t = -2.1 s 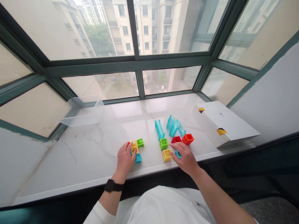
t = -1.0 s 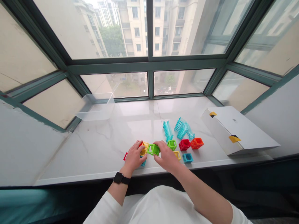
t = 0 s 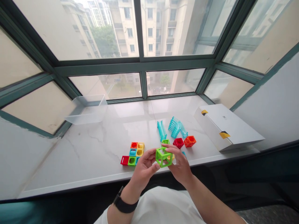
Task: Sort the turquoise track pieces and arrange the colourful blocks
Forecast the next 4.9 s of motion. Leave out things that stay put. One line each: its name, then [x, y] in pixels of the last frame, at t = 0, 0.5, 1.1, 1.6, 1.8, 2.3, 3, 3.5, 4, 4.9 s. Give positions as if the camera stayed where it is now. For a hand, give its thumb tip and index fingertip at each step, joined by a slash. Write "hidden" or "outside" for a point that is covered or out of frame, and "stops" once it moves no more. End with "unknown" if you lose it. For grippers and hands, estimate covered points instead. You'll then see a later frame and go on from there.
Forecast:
green cube block: [164, 157] [165, 158] [172, 152] [180, 141] [174, 140] [167, 140] stops
left hand: [159, 165]/[158, 150] [162, 164]/[160, 151] [162, 157]/[162, 147] [164, 148]/[163, 138] [164, 148]/[163, 136] [163, 148]/[163, 137] [163, 148]/[164, 141] [163, 148]/[163, 140] [134, 148]/[134, 144] [139, 153]/[141, 147]
right hand: [164, 159]/[165, 152] [168, 160]/[167, 151] [175, 156]/[173, 145] [182, 145]/[180, 136] [177, 144]/[174, 135] [171, 143]/[166, 134] [170, 144]/[165, 135] [170, 144]/[166, 135] [170, 143]/[166, 135] [149, 159]/[145, 150]

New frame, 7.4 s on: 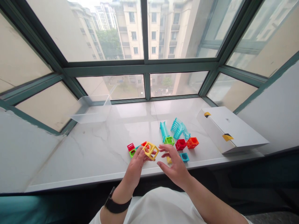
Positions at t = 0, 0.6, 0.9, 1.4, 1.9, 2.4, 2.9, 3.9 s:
yellow cube block: [151, 151] [158, 158] [161, 155] [162, 156] [176, 156] [181, 153] [175, 153] [175, 153]
left hand: [144, 149]/[150, 149] [152, 151]/[159, 158] [156, 157]/[155, 148] [161, 161]/[160, 152] [169, 165]/[166, 153] [171, 162]/[170, 151] [171, 161]/[171, 152] [171, 161]/[172, 153]
right hand: [160, 162]/[160, 147] [161, 162]/[160, 151] [162, 161]/[163, 151] [164, 163]/[162, 147] [177, 164]/[175, 152] [182, 159]/[180, 147] [177, 158]/[174, 147] [176, 158]/[173, 147]

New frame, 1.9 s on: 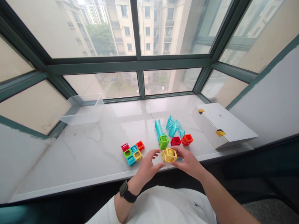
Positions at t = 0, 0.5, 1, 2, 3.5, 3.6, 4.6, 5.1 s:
orange cube block: [140, 146] [140, 146] [140, 146] [140, 146] [143, 150] [143, 150] [147, 147] [149, 148]
left hand: [164, 164]/[161, 152] [167, 160]/[165, 150] [166, 160]/[166, 151] [166, 159]/[167, 151] [139, 149]/[140, 148] [139, 149]/[141, 149] [137, 146]/[139, 143] [148, 158]/[146, 149]
right hand: [171, 163]/[170, 150] [176, 157]/[174, 145] [172, 156]/[169, 145] [171, 156]/[168, 145] [147, 161]/[144, 150] [146, 160]/[144, 152] [151, 155]/[150, 149] [155, 153]/[151, 149]

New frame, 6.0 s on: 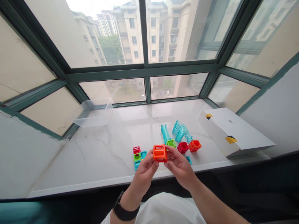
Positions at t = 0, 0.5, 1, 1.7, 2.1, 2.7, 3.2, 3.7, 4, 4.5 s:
orange cube block: [160, 154] [163, 157] [168, 158] [189, 154] [210, 145] [204, 143] [198, 141] stops
left hand: [159, 162]/[164, 154] [157, 155]/[163, 152] [163, 157]/[166, 152] [186, 155]/[183, 148] [160, 143]/[158, 140] [147, 152]/[145, 147] [147, 152]/[146, 149] stops
right hand: [165, 162]/[163, 147] [171, 162]/[168, 147] [171, 164]/[170, 148] [183, 162]/[188, 142] [204, 149]/[210, 138] [200, 146]/[206, 137] [195, 145]/[199, 135] [194, 145]/[196, 138] [194, 145]/[196, 140] [194, 146]/[196, 142]

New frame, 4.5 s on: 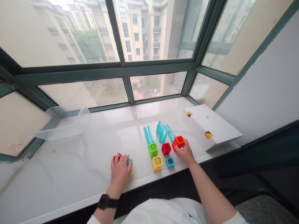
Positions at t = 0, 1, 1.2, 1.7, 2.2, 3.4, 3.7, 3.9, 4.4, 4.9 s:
red cube block: [116, 157] [116, 157] [116, 157] [120, 158] [121, 157] [124, 158] [124, 159] stops
yellow cube block: [131, 172] [131, 172] [131, 172] [129, 172] [131, 171] [136, 166] [137, 163] [137, 163] hidden hidden
blue cube block: hidden hidden hidden [115, 183] hidden hidden hidden [102, 194] hidden hidden
left hand: [130, 160]/[130, 156] [131, 161]/[131, 157] [128, 158]/[129, 154] [122, 161]/[121, 154] [126, 160]/[124, 152] [126, 160]/[126, 152] [125, 164]/[122, 154] [124, 167]/[121, 156] [123, 168]/[120, 164] [118, 168]/[117, 161]
right hand: [177, 146]/[179, 141] [183, 149]/[191, 139] [186, 151]/[192, 141] [131, 184]/[126, 174] [132, 184]/[129, 174] [135, 173]/[135, 166] [136, 170]/[137, 162] [136, 171]/[137, 162] [127, 171]/[124, 159] [127, 169]/[125, 158]

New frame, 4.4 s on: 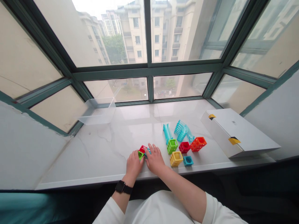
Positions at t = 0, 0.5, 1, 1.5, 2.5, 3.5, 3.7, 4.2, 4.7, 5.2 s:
green cube block: [140, 155] [139, 154] [137, 154] [150, 151] [150, 158] [156, 157] [155, 158] [155, 158] [157, 159] [158, 161]
left hand: [143, 156]/[141, 153] [139, 155]/[138, 150] [137, 156]/[136, 148] [145, 157]/[141, 146] [140, 149]/[142, 148] [158, 155]/[155, 153] [160, 156]/[155, 151] [158, 155]/[160, 156] [155, 155]/[154, 152] [156, 161]/[162, 152]
right hand: [147, 160]/[145, 149] [146, 158]/[144, 149] [144, 160]/[143, 147] [151, 156]/[152, 149] [151, 161]/[152, 155] [162, 160]/[158, 150] [161, 161]/[157, 149] [160, 161]/[159, 148] [161, 163]/[160, 149] [162, 166]/[160, 151]

